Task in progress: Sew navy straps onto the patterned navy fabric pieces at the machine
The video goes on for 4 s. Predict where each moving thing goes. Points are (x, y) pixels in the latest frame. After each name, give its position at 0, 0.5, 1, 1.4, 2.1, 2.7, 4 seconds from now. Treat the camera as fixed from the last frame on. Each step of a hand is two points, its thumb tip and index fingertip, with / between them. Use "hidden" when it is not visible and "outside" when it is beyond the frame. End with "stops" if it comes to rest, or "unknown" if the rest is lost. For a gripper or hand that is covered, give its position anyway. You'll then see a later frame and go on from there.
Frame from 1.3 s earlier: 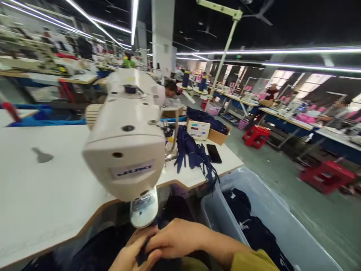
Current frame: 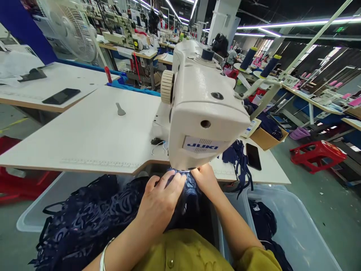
left hand: (173, 188)/(185, 179) (176, 187)/(186, 177) (173, 186)/(184, 177) (178, 188)/(184, 178) (175, 196)/(189, 184) (178, 192)/(187, 179) (188, 201)/(191, 176)
right hand: (194, 167)/(194, 170) (193, 166)/(190, 166) (192, 166)/(188, 166) (190, 163)/(188, 161) (193, 171)/(194, 170) (194, 168)/(197, 171) (193, 176)/(190, 186)

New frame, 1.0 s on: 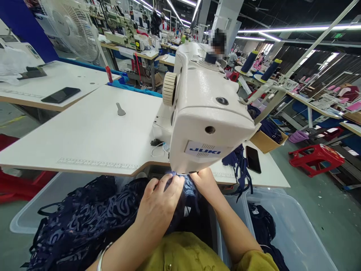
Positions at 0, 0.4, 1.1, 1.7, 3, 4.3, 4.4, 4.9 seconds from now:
patterned navy fabric piece: (186, 193) (187, 193) (187, 197) (187, 195) (189, 189) (186, 205) (189, 210) (181, 187)
left hand: (173, 189)/(185, 179) (179, 191)/(185, 180) (176, 200)/(190, 187) (179, 195)/(188, 182) (188, 205)/(192, 179) (193, 201)/(187, 182) (194, 201)/(190, 184) (183, 199)/(191, 188)
right hand: (193, 169)/(189, 168) (191, 165)/(189, 163) (194, 173)/(195, 173) (195, 171)/(198, 173) (194, 178)/(190, 188) (222, 151)/(221, 152) (214, 152)/(217, 150) (236, 154)/(235, 158)

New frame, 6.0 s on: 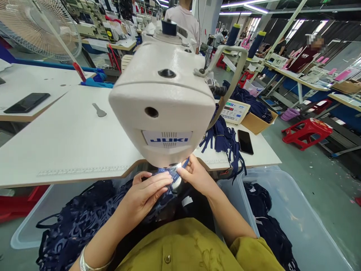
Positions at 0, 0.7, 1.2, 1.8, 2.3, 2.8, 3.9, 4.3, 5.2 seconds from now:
patterned navy fabric piece: (167, 190) (167, 187) (167, 187) (172, 190) (175, 189) (174, 188) (176, 187) (176, 185) (178, 191)
navy strap: (185, 163) (185, 164) (185, 164) (172, 169) hidden hidden hidden hidden hidden
left hand: (162, 191)/(172, 182) (168, 191)/(176, 184) (168, 192)/(177, 183) (175, 186)/(177, 177) (176, 183)/(176, 172) (176, 185)/(173, 173) (176, 185)/(177, 173) (177, 186)/(178, 173) (174, 187)/(181, 175)
right hand: (177, 169)/(179, 160) (177, 170)/(180, 162) (177, 170)/(179, 161) (177, 159)/(175, 157) (174, 155)/(171, 155) (173, 156)/(169, 150) (175, 156)/(171, 154) (175, 155)/(171, 158) (182, 181)/(181, 186)

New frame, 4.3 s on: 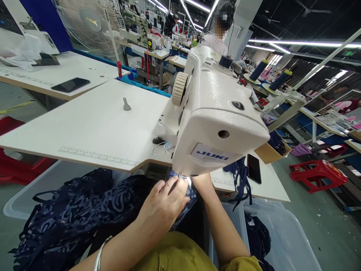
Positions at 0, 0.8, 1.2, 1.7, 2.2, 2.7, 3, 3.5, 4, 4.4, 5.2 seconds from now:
patterned navy fabric piece: (185, 194) (186, 201) (190, 239) (176, 209) (184, 203) (186, 202) (189, 198) (193, 196) (162, 183) (168, 181) (167, 184)
left hand: (187, 196)/(190, 183) (184, 196)/(193, 185) (188, 220)/(183, 229) (172, 198)/(182, 186) (184, 194)/(190, 182) (183, 194)/(188, 183) (183, 199)/(184, 183) (194, 217)/(188, 184) (166, 199)/(181, 188) (169, 199)/(185, 190) (170, 198)/(186, 185)
right hand: (188, 164)/(184, 165) (192, 192)/(189, 197) (196, 215)/(190, 217) (188, 185)/(184, 183) (193, 177)/(195, 176) (194, 179)/(194, 181) (206, 190)/(208, 191) (216, 190)/(216, 193) (192, 184)/(193, 179) (195, 183)/(191, 175) (193, 177)/(190, 185)

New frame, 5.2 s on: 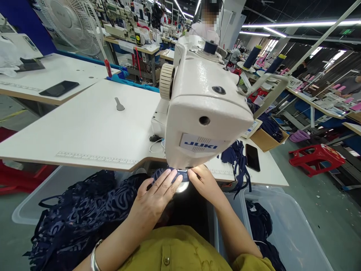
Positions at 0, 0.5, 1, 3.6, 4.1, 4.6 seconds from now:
patterned navy fabric piece: (165, 179) (165, 178) (168, 179) (225, 197) (210, 199) (185, 199)
navy strap: hidden hidden hidden (277, 190) (260, 184) (211, 188)
right hand: (190, 170)/(188, 178) (190, 170)/(190, 180) (194, 167)/(189, 170) (287, 187)/(276, 185) (265, 184)/(258, 186) (214, 190)/(211, 189)

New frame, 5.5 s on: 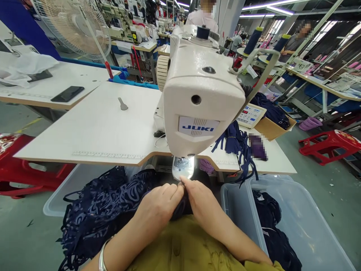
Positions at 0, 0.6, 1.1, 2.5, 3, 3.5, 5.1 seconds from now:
patterned navy fabric piece: (179, 205) (184, 200) (180, 204) (161, 190) (158, 188) (170, 178) (173, 167)
navy strap: (200, 181) (190, 185) (184, 195) (193, 186) (200, 187) (195, 165) (191, 164)
left hand: (175, 196)/(181, 191) (183, 196)/(185, 190) (178, 194)/(177, 197) (187, 198)/(184, 204) (188, 199)/(186, 204) (184, 177)/(182, 178) (187, 176)/(190, 165)
right hand: (190, 190)/(181, 178) (195, 180)/(190, 181) (188, 198)/(185, 198) (191, 194)/(192, 193) (192, 197)/(194, 196) (191, 176)/(191, 175) (191, 154)/(188, 157)

